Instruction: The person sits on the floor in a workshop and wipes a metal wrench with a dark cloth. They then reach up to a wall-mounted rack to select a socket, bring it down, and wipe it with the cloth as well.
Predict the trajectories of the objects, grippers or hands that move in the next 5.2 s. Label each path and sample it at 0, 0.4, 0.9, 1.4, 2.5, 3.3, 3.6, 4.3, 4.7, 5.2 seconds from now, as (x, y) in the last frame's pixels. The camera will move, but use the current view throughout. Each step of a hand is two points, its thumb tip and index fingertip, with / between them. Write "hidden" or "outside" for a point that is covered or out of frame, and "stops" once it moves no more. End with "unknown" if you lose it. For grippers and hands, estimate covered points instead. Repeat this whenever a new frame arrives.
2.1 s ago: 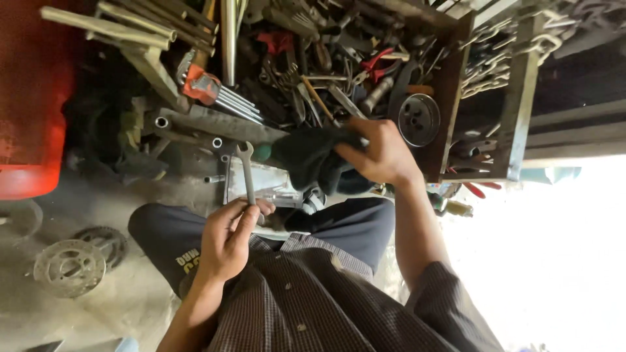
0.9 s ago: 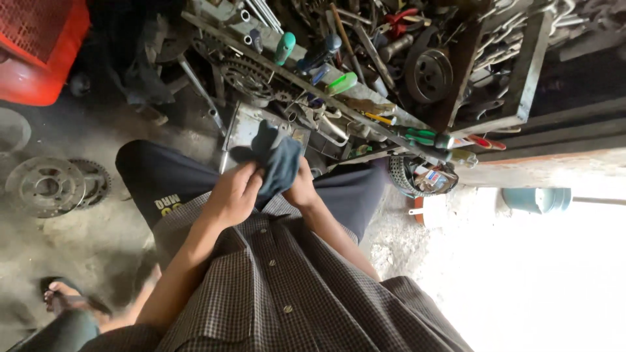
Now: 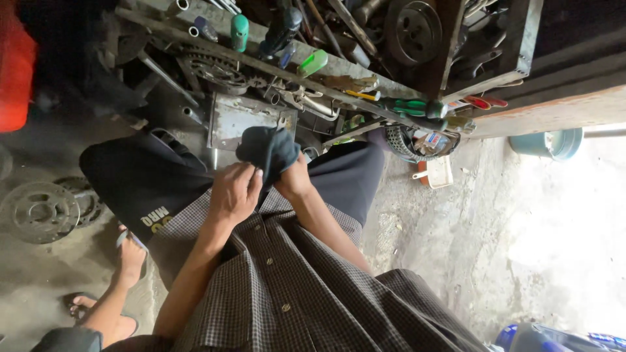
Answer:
silver open-end wrench: (269, 154) (263, 154) (247, 160) (244, 167) (263, 177) (259, 172) (255, 161) (237, 151) (231, 152) (236, 152)
dark blue-grey cloth: (268, 153) (260, 160) (266, 155) (263, 148) (277, 156) (284, 158) (274, 170) (265, 176) (262, 179) (261, 166)
left hand: (260, 173)/(251, 179) (239, 162)/(239, 175) (227, 171)/(219, 192) (231, 169)/(234, 185) (258, 186)/(254, 192) (252, 176)/(253, 182) (262, 168)/(263, 160) (237, 155)/(247, 158) (236, 153)/(242, 153) (239, 149)/(237, 155)
right hand: (277, 146)/(267, 141) (270, 153)/(261, 151) (284, 133)/(275, 135) (251, 154)/(257, 138) (278, 139)/(279, 148) (269, 156)/(276, 157) (263, 164)/(265, 151) (263, 185)/(256, 168) (261, 179)/(256, 168) (266, 161)/(261, 159)

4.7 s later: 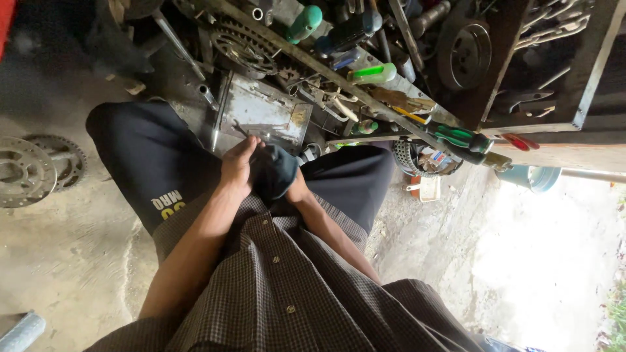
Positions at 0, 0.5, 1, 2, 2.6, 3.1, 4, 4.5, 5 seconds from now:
silver open-end wrench: (248, 138) (257, 140) (251, 136) (277, 143) (271, 159) (261, 152) (247, 138) (267, 157) (268, 160)
dark blue-grey cloth: (273, 170) (276, 157) (279, 151) (277, 150) (289, 137) (291, 148) (293, 146) (274, 146) (289, 142)
left hand: (254, 140)/(259, 141) (262, 137)/(256, 143) (249, 130)/(248, 130) (269, 161)/(264, 161) (263, 156)/(267, 166) (260, 156)/(258, 165) (234, 142)/(236, 161) (261, 154)/(256, 163) (259, 151)/(258, 165)
right hand: (271, 170)/(267, 158) (281, 153)/(276, 150) (277, 155)/(277, 147) (279, 151)/(272, 145) (297, 135)/(285, 133) (304, 139)/(294, 134) (319, 134)/(309, 129) (287, 144)/(284, 139) (303, 137)/(288, 133)

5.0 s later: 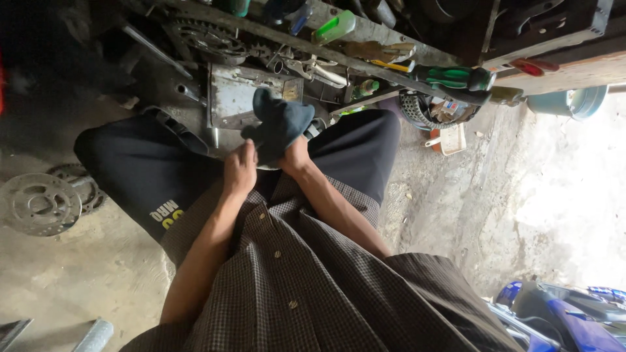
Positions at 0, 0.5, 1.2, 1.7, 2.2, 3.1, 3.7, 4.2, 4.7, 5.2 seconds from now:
dark blue-grey cloth: (278, 125) (280, 129) (278, 120) (289, 129) (267, 135) (272, 132) (271, 138) (283, 127) (263, 136) (295, 123)
left hand: (248, 142)/(252, 155) (256, 152)/(250, 161) (265, 146)/(262, 162) (259, 147)/(255, 163) (268, 150)/(259, 159) (252, 150)/(245, 159) (259, 147)/(248, 156) (254, 148)/(246, 157) (254, 150)/(253, 170) (249, 158)/(252, 176)
right hand: (290, 117)/(275, 116) (273, 130)/(269, 123) (274, 128)/(269, 121) (300, 113)/(284, 115) (275, 122)/(272, 126) (279, 142)/(274, 127) (281, 127)/(275, 127) (293, 114)/(286, 113) (275, 124)/(267, 124) (307, 107)/(295, 107)

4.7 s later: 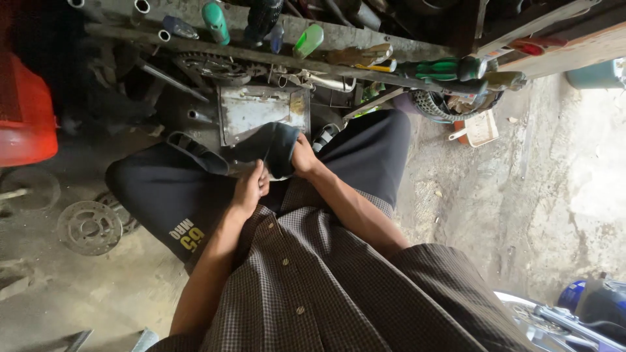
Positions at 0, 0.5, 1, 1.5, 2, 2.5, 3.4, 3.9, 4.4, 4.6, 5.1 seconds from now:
dark blue-grey cloth: (271, 148) (297, 132) (276, 138) (277, 139) (286, 142) (273, 150) (279, 148) (288, 142) (285, 140) (276, 142) (273, 139)
left hand: (260, 162)/(262, 181) (256, 170)/(261, 188) (258, 169)/(264, 183) (249, 164)/(253, 183) (244, 165)/(245, 188) (250, 172)/(245, 194) (251, 171)/(257, 193) (255, 165)/(260, 187) (256, 165)/(259, 185) (253, 171)/(248, 192) (247, 169)/(244, 191)
right hand: (281, 135)/(274, 136) (307, 116)/(296, 117) (275, 145)/(271, 142) (277, 145)/(274, 147) (293, 135)/(285, 136) (278, 144)/(274, 140) (279, 151)/(276, 145) (286, 144)/(274, 147) (290, 132)/(277, 135) (288, 126)/(274, 134) (280, 139)/(275, 132)

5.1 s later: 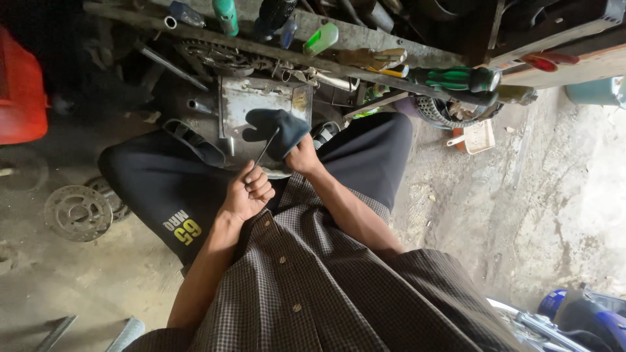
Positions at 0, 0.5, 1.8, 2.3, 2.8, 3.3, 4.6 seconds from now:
silver open-end wrench: (264, 152) (270, 147) (244, 130) (238, 130) (239, 132) (239, 125) (234, 124)
dark blue-grey cloth: (278, 132) (273, 134) (279, 141) (284, 148) (289, 127) (279, 129) (281, 129)
left hand: (250, 161)/(246, 183) (259, 156)/(262, 177) (237, 122)/(241, 126) (238, 123)/(239, 119) (236, 124)/(235, 119) (245, 124)/(244, 123) (249, 125)/(246, 123)
right hand: (285, 133)/(280, 125) (285, 132)/(277, 128) (273, 153)/(269, 149) (294, 135)/(291, 132) (293, 129)/(292, 123) (295, 117)/(285, 106) (299, 116)/(286, 107)

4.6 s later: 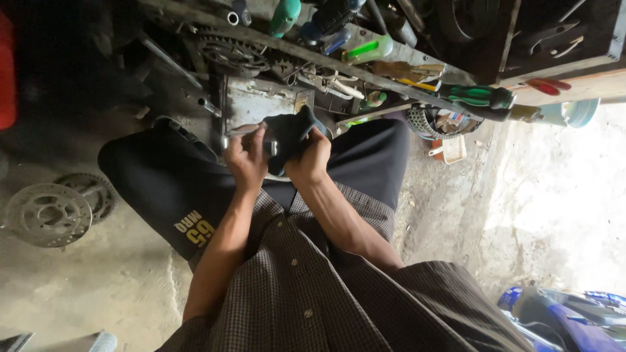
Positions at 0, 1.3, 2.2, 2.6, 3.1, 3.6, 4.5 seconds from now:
dark blue-grey cloth: (291, 137) (284, 141) (286, 144) (288, 144) (285, 148) (282, 131) (278, 142)
left hand: (262, 132)/(259, 130) (257, 131)/(254, 127) (265, 134)/(263, 130) (266, 137)/(265, 129) (243, 128)/(240, 123) (256, 134)/(250, 128) (259, 135)/(255, 128)
right hand: (309, 125)/(298, 115) (301, 130)/(288, 123) (296, 132)/(297, 117) (297, 130)/(292, 123) (291, 137)/(282, 138) (281, 136)/(275, 136) (288, 134)/(280, 132)

